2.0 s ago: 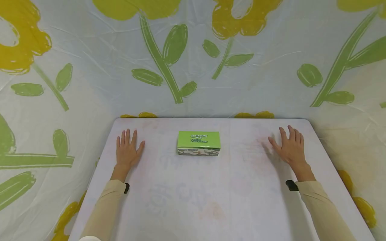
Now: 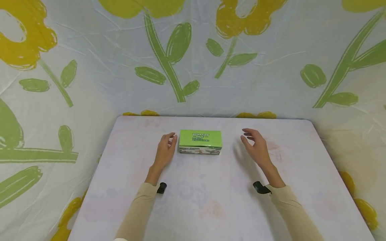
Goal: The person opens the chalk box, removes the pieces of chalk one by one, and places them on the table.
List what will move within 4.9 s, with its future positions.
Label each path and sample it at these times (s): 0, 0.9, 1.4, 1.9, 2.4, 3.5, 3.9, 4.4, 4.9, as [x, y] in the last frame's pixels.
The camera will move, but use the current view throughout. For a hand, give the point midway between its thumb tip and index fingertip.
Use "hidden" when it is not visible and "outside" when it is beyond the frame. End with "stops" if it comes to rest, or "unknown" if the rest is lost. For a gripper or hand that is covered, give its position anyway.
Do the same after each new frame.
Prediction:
left hand: [182, 135] [188, 136] [189, 139] [192, 146] stops
right hand: [249, 133] [228, 137] [224, 141] [225, 145] [222, 148] [220, 147] stops

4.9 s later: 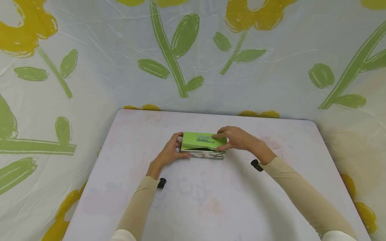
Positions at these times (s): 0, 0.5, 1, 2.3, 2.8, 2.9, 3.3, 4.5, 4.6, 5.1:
right hand: [221, 144] [221, 142] [225, 139] [235, 133] [235, 128] [236, 126] [235, 123] [229, 128] [229, 129] [229, 132]

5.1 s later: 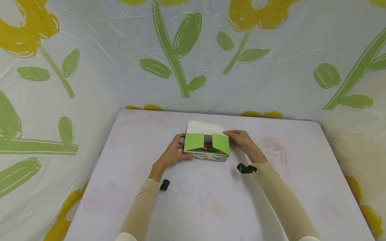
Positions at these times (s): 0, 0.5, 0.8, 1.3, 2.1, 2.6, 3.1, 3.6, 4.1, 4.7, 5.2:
left hand: [196, 146] [196, 146] [196, 146] [196, 145] [199, 145] [198, 146] [194, 145] [188, 147] stops
right hand: [231, 133] [234, 127] [236, 127] [237, 134] [229, 149] [232, 148] [237, 148] [242, 152] [242, 154] [238, 153] [239, 153]

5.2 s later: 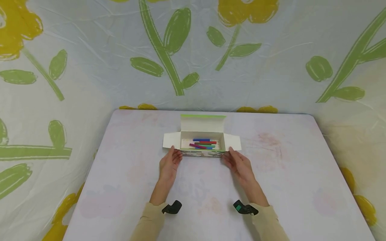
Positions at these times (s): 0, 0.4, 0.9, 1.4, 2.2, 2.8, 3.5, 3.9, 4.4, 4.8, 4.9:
magenta chalk stick: [197, 146] [197, 146] [197, 146] [197, 146] [197, 146] [196, 142] [200, 137] [211, 132] [231, 125] [248, 123] [249, 124]
left hand: [183, 148] [190, 149] [192, 150] [192, 150] [193, 148] stops
right hand: [234, 150] [234, 150] [227, 152] [221, 144] [206, 141] [203, 142] [207, 140] [217, 134] [237, 125] [255, 122] [256, 123]

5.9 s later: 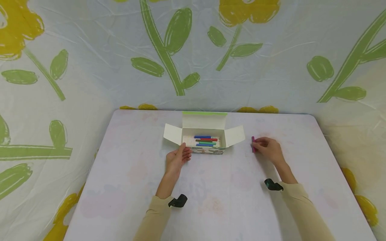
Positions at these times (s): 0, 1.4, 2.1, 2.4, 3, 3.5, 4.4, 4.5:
right hand: [260, 143] [243, 124] [218, 132] [212, 137] [208, 141] [205, 143] stops

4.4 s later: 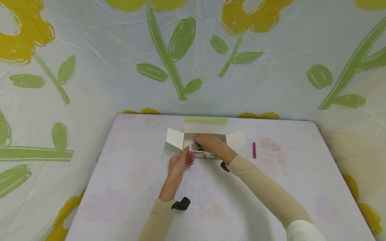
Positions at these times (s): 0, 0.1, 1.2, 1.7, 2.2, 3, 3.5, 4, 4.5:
brown chalk stick: [200, 145] [200, 145] [219, 139] [235, 135] [253, 137] [262, 148] [260, 151] stops
right hand: [206, 146] [206, 146] [222, 133] [242, 126] [262, 129] [270, 142] [266, 145] [269, 142] [263, 129]

